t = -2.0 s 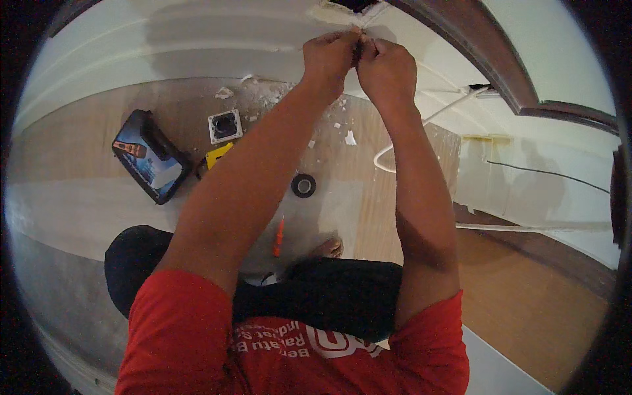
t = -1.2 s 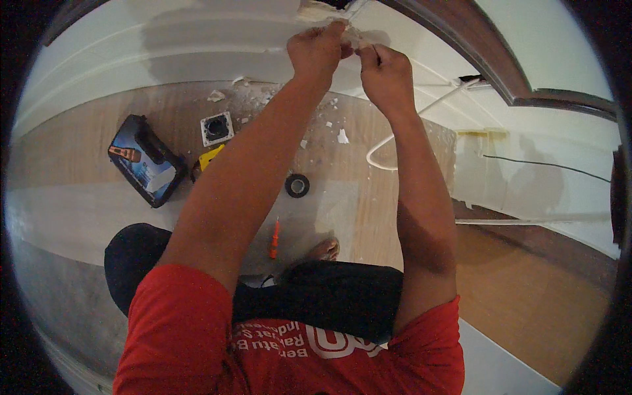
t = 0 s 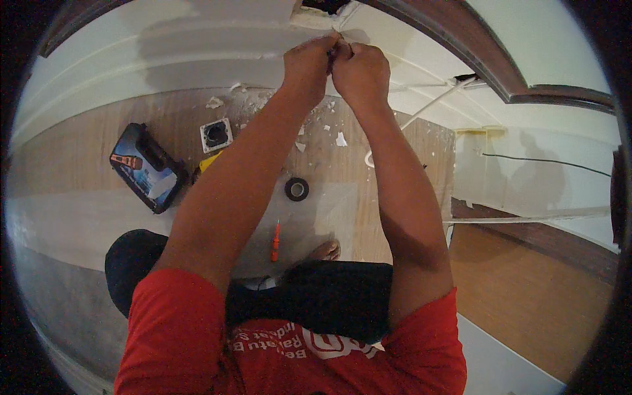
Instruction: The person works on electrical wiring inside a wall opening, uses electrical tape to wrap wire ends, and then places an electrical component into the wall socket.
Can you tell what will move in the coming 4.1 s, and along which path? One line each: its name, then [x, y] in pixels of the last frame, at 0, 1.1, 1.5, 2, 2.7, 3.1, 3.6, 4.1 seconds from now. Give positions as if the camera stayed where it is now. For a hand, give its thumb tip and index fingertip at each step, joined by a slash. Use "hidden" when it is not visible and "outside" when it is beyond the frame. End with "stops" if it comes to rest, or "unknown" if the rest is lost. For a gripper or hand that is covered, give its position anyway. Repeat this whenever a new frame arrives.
orange hacksaw blade: [344, 43] hidden hidden [342, 133] hidden hidden hidden hidden
left hand: [336, 51]/[341, 42] [342, 40]/[342, 44] [346, 44]/[348, 47] [349, 28]/[352, 32] [357, 26]/[353, 29] [360, 17]/[353, 20] stops
right hand: [343, 45]/[347, 59] [344, 46]/[350, 58] [345, 55]/[353, 61] [348, 35]/[360, 34] [352, 23]/[352, 20] [342, 20]/[350, 16] [337, 23]/[353, 23] [338, 21]/[354, 21]

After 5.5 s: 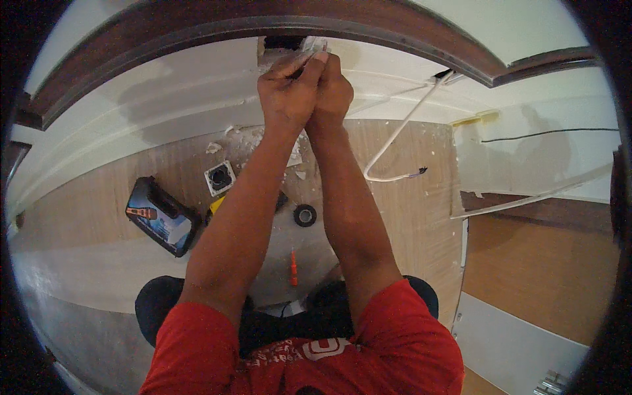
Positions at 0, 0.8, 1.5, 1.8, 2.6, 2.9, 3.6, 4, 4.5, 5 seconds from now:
orange hacksaw blade: hidden hidden [337, 171] hidden hidden hidden [325, 172] stops
left hand: [322, 58]/[318, 58] [323, 50]/[318, 57] [325, 42]/[317, 50] [325, 43]/[316, 43] [329, 59]/[333, 67] [327, 65]/[326, 64] [329, 65]/[324, 61] [329, 60]/[327, 56] [324, 65]/[321, 59] [329, 61]/[327, 57]

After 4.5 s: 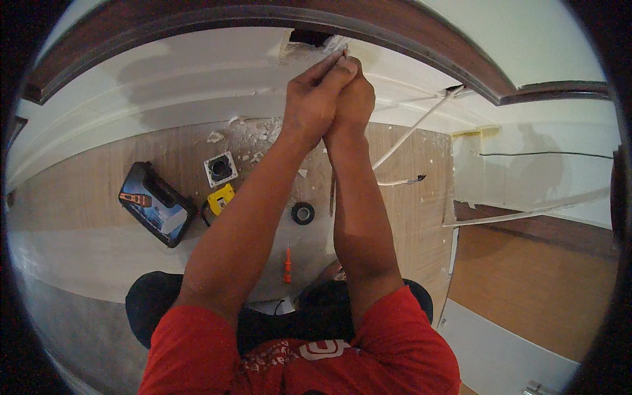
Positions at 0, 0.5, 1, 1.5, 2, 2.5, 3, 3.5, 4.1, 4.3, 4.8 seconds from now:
left hand: [349, 66]/[344, 59] [355, 63]/[350, 59] [352, 66]/[348, 61] [351, 64]/[348, 58] [355, 60]/[356, 59] [351, 61]/[350, 57] [350, 62]/[351, 58] [352, 61]/[348, 55] [342, 67]/[338, 62] [329, 81]/[327, 76] [345, 69]/[345, 62]
right hand: [331, 66]/[338, 71] [334, 65]/[346, 65] [333, 66]/[343, 73] [337, 67]/[346, 67] [331, 65]/[342, 67] [332, 66]/[344, 67] [337, 61]/[346, 58] [334, 61]/[345, 60] [325, 65]/[334, 66] [315, 80]/[324, 81] [332, 67]/[340, 66]

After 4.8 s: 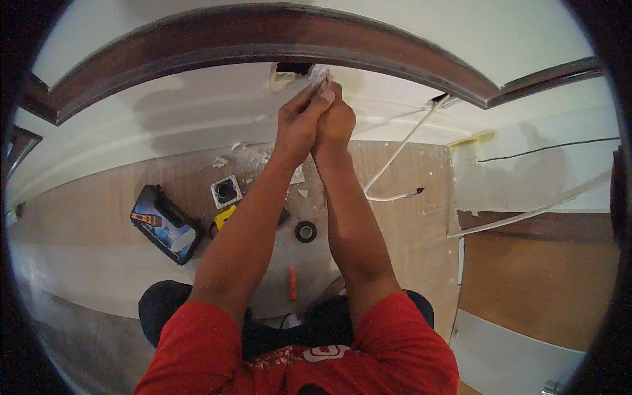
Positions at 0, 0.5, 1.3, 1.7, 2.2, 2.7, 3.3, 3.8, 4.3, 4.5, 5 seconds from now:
orange hacksaw blade: hidden hidden hidden hidden [323, 203] [325, 193] [328, 187] [341, 174] [328, 179] [321, 177] [330, 191]
left hand: [326, 94]/[327, 86] [320, 95]/[322, 89] [317, 93]/[320, 86] [327, 91]/[329, 86] [318, 91]/[322, 86] [319, 92]/[324, 88] [328, 85]/[330, 82] [338, 83]/[329, 85] [344, 103]/[322, 85] [342, 116]/[320, 93] [335, 105]/[319, 89]

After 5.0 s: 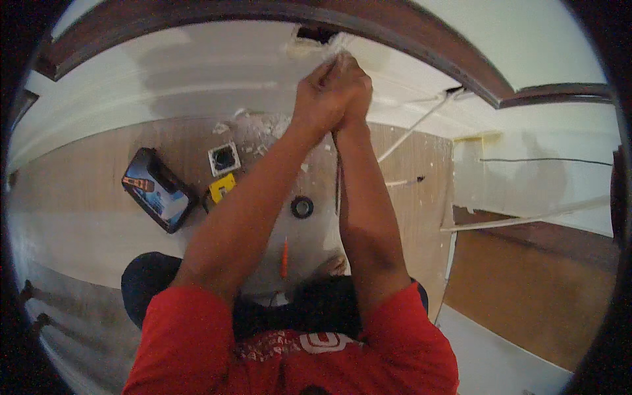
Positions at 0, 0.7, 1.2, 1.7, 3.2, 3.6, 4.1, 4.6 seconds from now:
orange hacksaw blade: [338, 166] [339, 161] [337, 160] [336, 160] hidden [324, 144] [338, 152] [301, 144]
left hand: [356, 78]/[339, 61] [362, 78]/[350, 68] [358, 76]/[348, 68] [354, 76]/[346, 68] [313, 69]/[318, 73] [320, 69]/[327, 76] [327, 61]/[340, 68] [340, 80]/[340, 74]
right hand: [335, 58]/[337, 63] [338, 61]/[342, 66] [335, 64]/[336, 69] [334, 65]/[330, 75] [317, 75]/[320, 81] [338, 73]/[327, 79] [344, 62]/[341, 66] [340, 62]/[333, 62]

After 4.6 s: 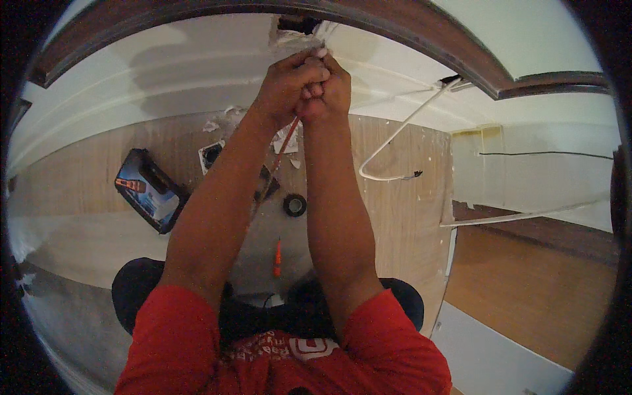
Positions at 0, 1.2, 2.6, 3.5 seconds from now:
orange hacksaw blade: [286, 140] [304, 133] [349, 142] hidden
left hand: [324, 73]/[325, 66] [338, 56]/[336, 54] [319, 46]/[324, 50] [326, 52]/[326, 51]
right hand: [325, 54]/[317, 54] [337, 33]/[331, 38] [366, 51]/[349, 59] [321, 56]/[324, 61]

